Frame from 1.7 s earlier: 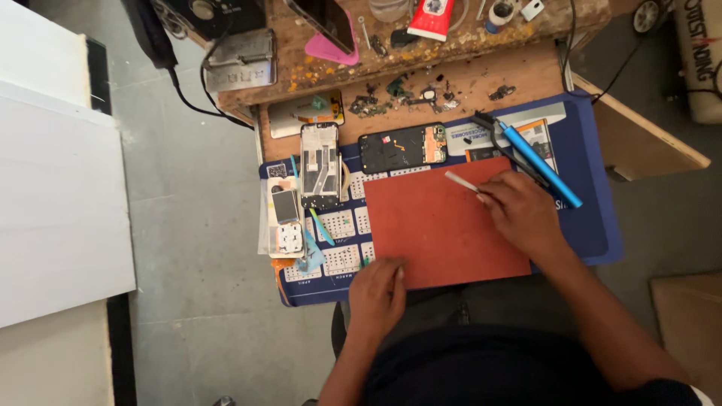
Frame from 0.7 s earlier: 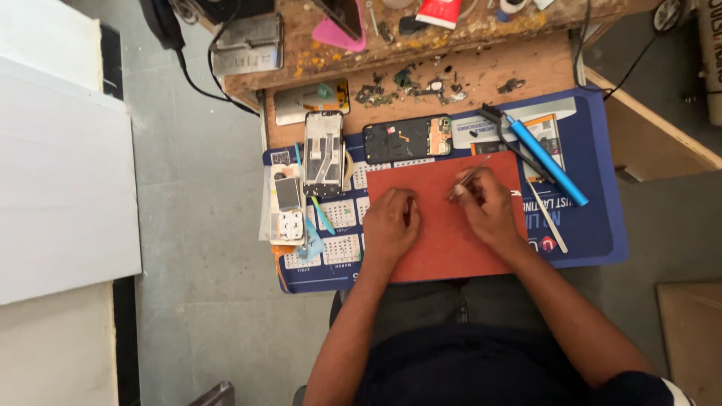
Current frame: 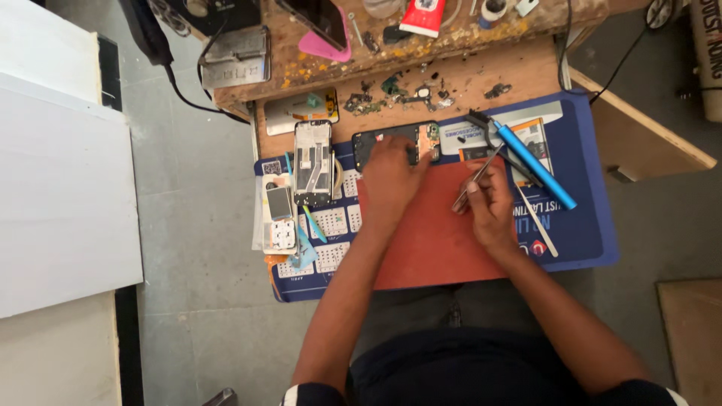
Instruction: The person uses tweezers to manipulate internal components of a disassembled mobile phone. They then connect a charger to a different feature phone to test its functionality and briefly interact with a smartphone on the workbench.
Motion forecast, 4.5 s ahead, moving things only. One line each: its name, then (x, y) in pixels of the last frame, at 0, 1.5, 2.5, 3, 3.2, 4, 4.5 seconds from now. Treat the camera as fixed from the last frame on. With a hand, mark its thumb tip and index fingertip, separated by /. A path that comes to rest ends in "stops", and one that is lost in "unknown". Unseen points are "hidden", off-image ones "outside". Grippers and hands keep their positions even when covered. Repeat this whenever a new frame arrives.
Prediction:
metal tweezers: (478, 176) (463, 185) (449, 172) (436, 174) (434, 178) (421, 195) (421, 195)
blue and black keypad phone: hidden hidden outside outside outside (226, 339) (246, 318)
left hand: (428, 154)/(408, 148) (407, 216)/(403, 202) outside outside outside (161, 390)/(184, 277) (189, 360)/(221, 260)
right hand: (470, 183)/(469, 168) (452, 190)/(456, 173) (455, 175)/(459, 162) (446, 179)/(445, 172) (392, 206)/(387, 196) (315, 335)/(309, 329) (324, 325)/(315, 319)

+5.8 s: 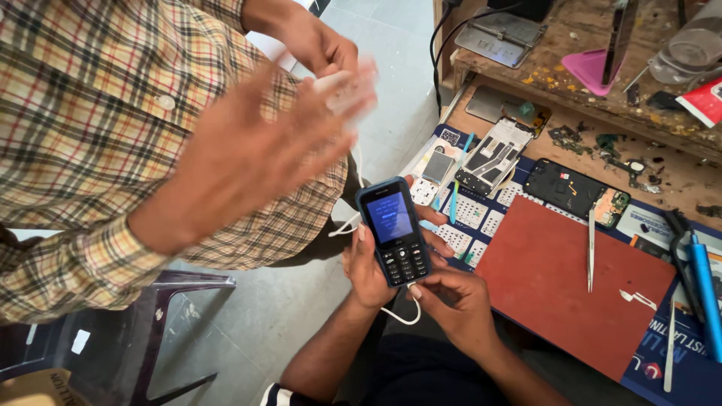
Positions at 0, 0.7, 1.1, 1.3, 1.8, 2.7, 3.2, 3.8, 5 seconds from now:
left hand: (356, 225)/(405, 180) (362, 231)/(409, 182) (359, 231)/(407, 182) (360, 232)/(407, 184) (361, 230)/(408, 185) (359, 231)/(405, 188) (352, 232)/(397, 185) (362, 231)/(409, 189) (367, 226)/(414, 190)
right hand: (415, 292)/(411, 287) (415, 291)/(411, 284) (415, 292)/(409, 287) (414, 292)/(408, 289) (415, 292)/(409, 289) (413, 294)/(407, 289) (440, 288)/(434, 294) (504, 298)/(455, 303) (522, 291)/(460, 314)

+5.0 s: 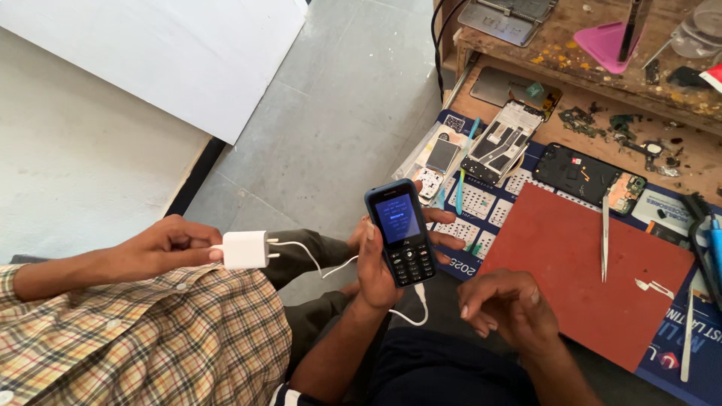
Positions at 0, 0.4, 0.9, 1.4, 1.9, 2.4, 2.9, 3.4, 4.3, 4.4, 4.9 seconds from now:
blue and black keypad phone: (402, 233) (407, 240) (432, 252) (431, 248) (459, 226) (469, 221) stops
left hand: (366, 224)/(416, 183) (375, 233)/(428, 193) (400, 247)/(455, 211) (405, 235)/(455, 211) (438, 241)/(449, 215) (451, 246)/(456, 218) stops
right hand: (535, 288)/(468, 312) (467, 269)/(451, 259) (446, 277)/(433, 255) (448, 271)/(435, 256) (468, 249)/(460, 234) (478, 242)/(474, 228) stops

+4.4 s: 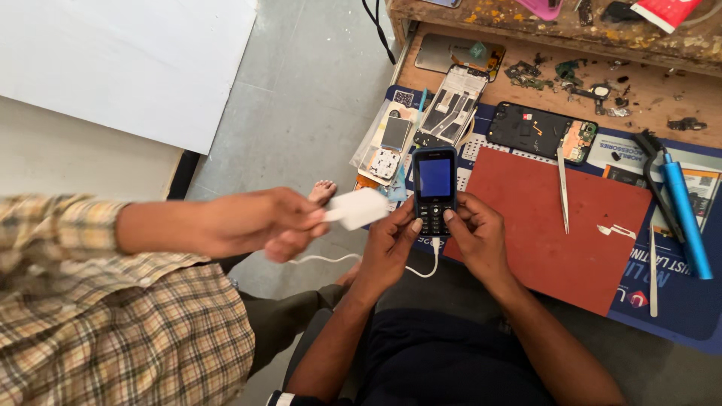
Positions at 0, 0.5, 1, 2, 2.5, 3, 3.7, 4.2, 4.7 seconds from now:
blue and black keypad phone: (434, 192) (436, 191) (429, 191) (430, 191) (429, 191) (429, 189) (432, 189) (479, 209) (498, 226)
left hand: (422, 220)/(421, 190) (421, 220)/(422, 190) (418, 221)/(419, 191) (429, 223)/(422, 197) (424, 221)/(416, 193) (425, 220)/(418, 193) (427, 221)/(420, 194) (468, 234)/(465, 214) (490, 229)/(473, 224)
right hand: (447, 211)/(441, 195) (449, 212)/(441, 196) (443, 213)/(437, 199) (447, 213)/(439, 193) (443, 213)/(435, 195) (445, 213)/(437, 194) (447, 213)/(439, 195) (499, 220)/(507, 220) (578, 218)/(592, 217)

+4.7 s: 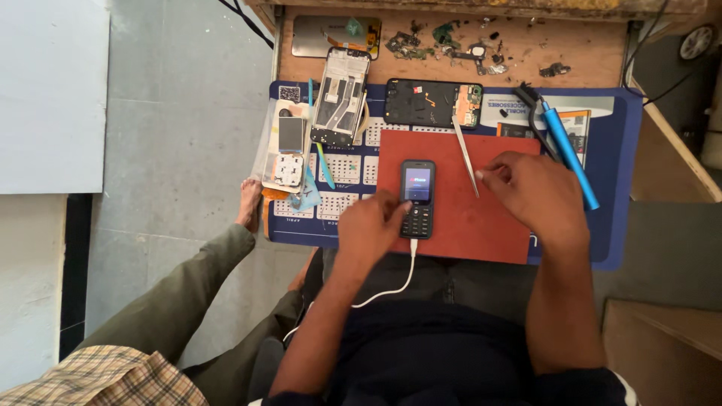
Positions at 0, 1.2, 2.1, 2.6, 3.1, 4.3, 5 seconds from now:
metal tweezers: (466, 158) (474, 129) (457, 148) (476, 192) (490, 155) (458, 161) (461, 160)
left hand: (409, 205)/(394, 204) (408, 171)/(408, 156) stops
right hand: (481, 176)/(493, 171) (462, 146)/(473, 127) (440, 160)/(457, 146) (452, 190)/(464, 175) (458, 154)/(465, 147) (439, 162)/(441, 154) (439, 161)/(440, 153)

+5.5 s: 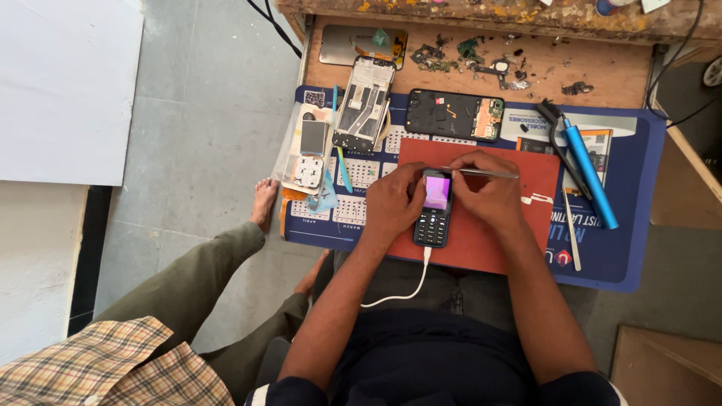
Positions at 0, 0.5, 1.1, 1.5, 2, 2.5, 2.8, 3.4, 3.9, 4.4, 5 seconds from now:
metal tweezers: (479, 171) (488, 169) (483, 172) (483, 171) (472, 151) (473, 147) (488, 150) (485, 155) (485, 157) (472, 154) (459, 150)
blue and black keypad phone: (433, 208) (435, 208) (435, 208) (435, 208) (431, 198) (428, 194) (428, 200) (428, 205) (427, 206) (428, 200) (426, 194)
right hand: (456, 171)/(459, 164) (462, 169)/(464, 165) (457, 172)/(460, 168) (457, 172)/(459, 167) (452, 152)/(456, 151) (447, 150)/(456, 152) (461, 149)/(467, 142) (461, 151)/(465, 153) (458, 159)/(462, 164) (453, 153)/(459, 160) (436, 141)/(443, 147)

